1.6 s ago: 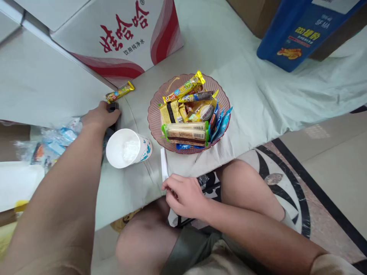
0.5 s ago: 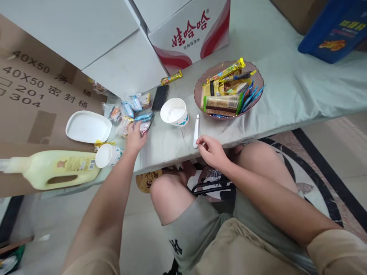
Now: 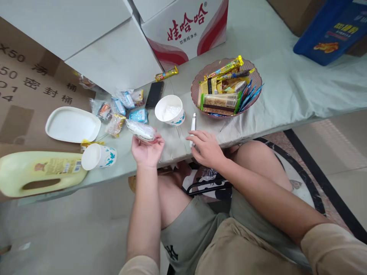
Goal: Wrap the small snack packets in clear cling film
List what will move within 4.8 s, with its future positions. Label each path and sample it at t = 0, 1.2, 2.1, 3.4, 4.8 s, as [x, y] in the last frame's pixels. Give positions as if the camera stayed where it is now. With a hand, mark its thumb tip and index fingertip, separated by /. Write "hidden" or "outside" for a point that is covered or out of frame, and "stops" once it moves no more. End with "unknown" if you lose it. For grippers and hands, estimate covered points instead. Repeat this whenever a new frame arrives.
white utility knife: [193, 128] [198, 137] [206, 131] [201, 130] [195, 120]
red and white snack packet: [142, 131] [163, 136] [187, 139] [168, 136] [177, 137]
clear cling film sheet: [142, 131] [162, 136] [188, 141] [169, 138] [177, 138]
left hand: [135, 129]/[148, 132] [149, 135]/[169, 123] [179, 135]/[178, 127] [171, 140]/[158, 134] [168, 136]/[167, 136]
right hand: [194, 147]/[186, 141] [198, 144]/[199, 139] [198, 137]/[201, 140] [207, 139]/[198, 125] [190, 149]/[185, 139]

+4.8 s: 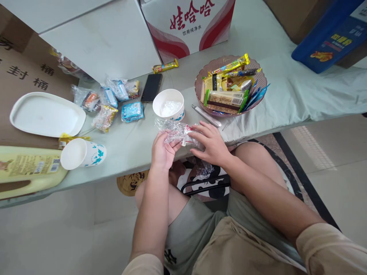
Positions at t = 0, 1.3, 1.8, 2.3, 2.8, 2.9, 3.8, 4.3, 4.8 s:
red and white snack packet: [178, 134] [190, 137] [197, 135] [229, 94] [230, 80] stops
clear cling film sheet: [178, 135] [180, 140] [172, 153] [151, 144] [160, 149] [163, 149] [190, 140] [190, 139] [183, 138]
left hand: [169, 132]/[167, 133] [179, 143]/[176, 150] [156, 158]/[160, 164] [130, 140]/[142, 152] [134, 143]/[151, 151] [137, 143]/[153, 152] [159, 129]/[160, 136] [159, 132]/[154, 131] [150, 143]/[147, 138]
right hand: [192, 147]/[187, 136] [188, 157]/[183, 154] [191, 145]/[194, 133] [216, 104]/[223, 96] [205, 142]/[208, 118] [196, 143]/[200, 117] [219, 116]/[216, 131] [225, 112]/[222, 129] [215, 137]/[219, 119]

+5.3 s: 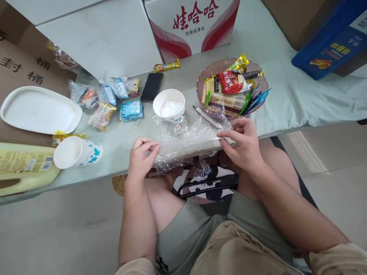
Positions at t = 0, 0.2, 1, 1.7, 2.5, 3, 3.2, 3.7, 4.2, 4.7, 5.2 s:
clear cling film sheet: [188, 144] [187, 142] [187, 150] [180, 163] [184, 155] [198, 137] [196, 144] [198, 152] [204, 151] [199, 145] [197, 147]
left hand: [159, 146]/[160, 145] [157, 149]/[154, 153] [149, 146]/[144, 138] [156, 149]/[150, 151] [158, 132]/[167, 122] [192, 143]/[190, 138] [186, 146]/[189, 138] [186, 145]/[185, 143] [190, 149]/[186, 141] [192, 148]/[189, 141] [188, 142]/[182, 140]
right hand: [221, 138]/[217, 137] [226, 141]/[223, 142] [224, 134]/[228, 121] [204, 158]/[200, 137] [191, 164]/[189, 163] [208, 143]/[203, 138] [207, 146]/[199, 139] [215, 147]/[211, 153] [220, 140]/[219, 126] [213, 141]/[216, 121] [208, 146]/[202, 141]

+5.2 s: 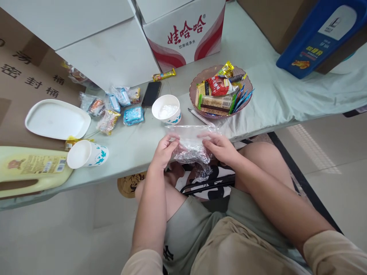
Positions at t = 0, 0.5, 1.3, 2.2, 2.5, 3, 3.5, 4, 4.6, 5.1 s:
clear cling film sheet: [191, 144] [190, 146] [193, 136] [195, 142] [162, 127] [169, 109] stops
blue snack packet: [133, 115] [133, 115] [133, 115] [133, 115] [133, 115] [133, 115] [133, 115] [139, 113] [128, 121] [173, 136]
clear cling film sheet: [133, 115] [133, 115] [133, 115] [133, 115] [133, 115] [133, 115] [133, 115] [139, 113] [128, 121] [173, 136]
left hand: [182, 140]/[178, 140] [177, 142]/[176, 143] [197, 150]/[191, 132] [196, 145]/[189, 138] [165, 127]/[154, 130] [167, 117]/[167, 113] unknown
right hand: [200, 142]/[195, 139] [201, 142]/[204, 147] [197, 152]/[197, 151] [199, 136]/[201, 132] [200, 130]/[199, 129] [201, 130]/[199, 132] [200, 131]/[198, 135] [198, 135]/[197, 138] [195, 136]/[194, 140] [200, 137]/[197, 131]

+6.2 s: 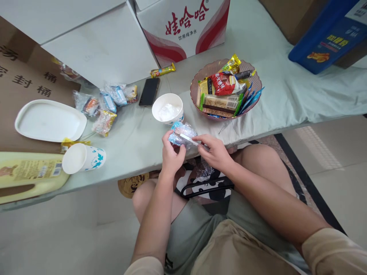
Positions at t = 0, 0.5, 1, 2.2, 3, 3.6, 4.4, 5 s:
white utility knife: [190, 140] [201, 142] [205, 128] [202, 129] stops
blue snack packet: [182, 134] [166, 135] [175, 139] [186, 142] [187, 140] [194, 138] [228, 129] [220, 108]
clear cling film sheet: [182, 134] [166, 135] [175, 138] [171, 138] [174, 137] [183, 147] [166, 143] [154, 151]
left hand: [184, 144]/[173, 131] [167, 142]/[155, 132] [169, 141]/[167, 137] unknown
right hand: [199, 146]/[189, 142] [207, 145]/[200, 142] [212, 138]/[205, 139] [196, 146]/[193, 136] [187, 162]/[184, 163] [196, 152]/[193, 136] [219, 135]/[219, 128] [220, 114]/[216, 102]

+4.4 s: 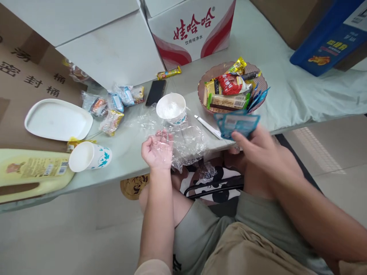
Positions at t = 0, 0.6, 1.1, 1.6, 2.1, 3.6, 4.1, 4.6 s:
blue snack packet: [237, 125] [227, 105] stops
clear cling film sheet: [175, 140] [168, 144] [169, 142] [199, 156] [195, 152] [189, 165] [197, 192] [190, 162]
left hand: [152, 136]/[154, 146] [153, 141]/[156, 151] [156, 141]/[162, 157] [170, 139]/[174, 138] [166, 140]/[160, 131] [154, 149]/[151, 150] [189, 153]/[185, 156] [172, 145]/[167, 142]
right hand: [229, 130]/[228, 124] [228, 111]/[224, 100] [205, 147]/[207, 122] [223, 145]/[220, 136] [225, 143]/[223, 135] [222, 155]/[223, 160] [210, 175]/[201, 162] [202, 167]/[208, 167]

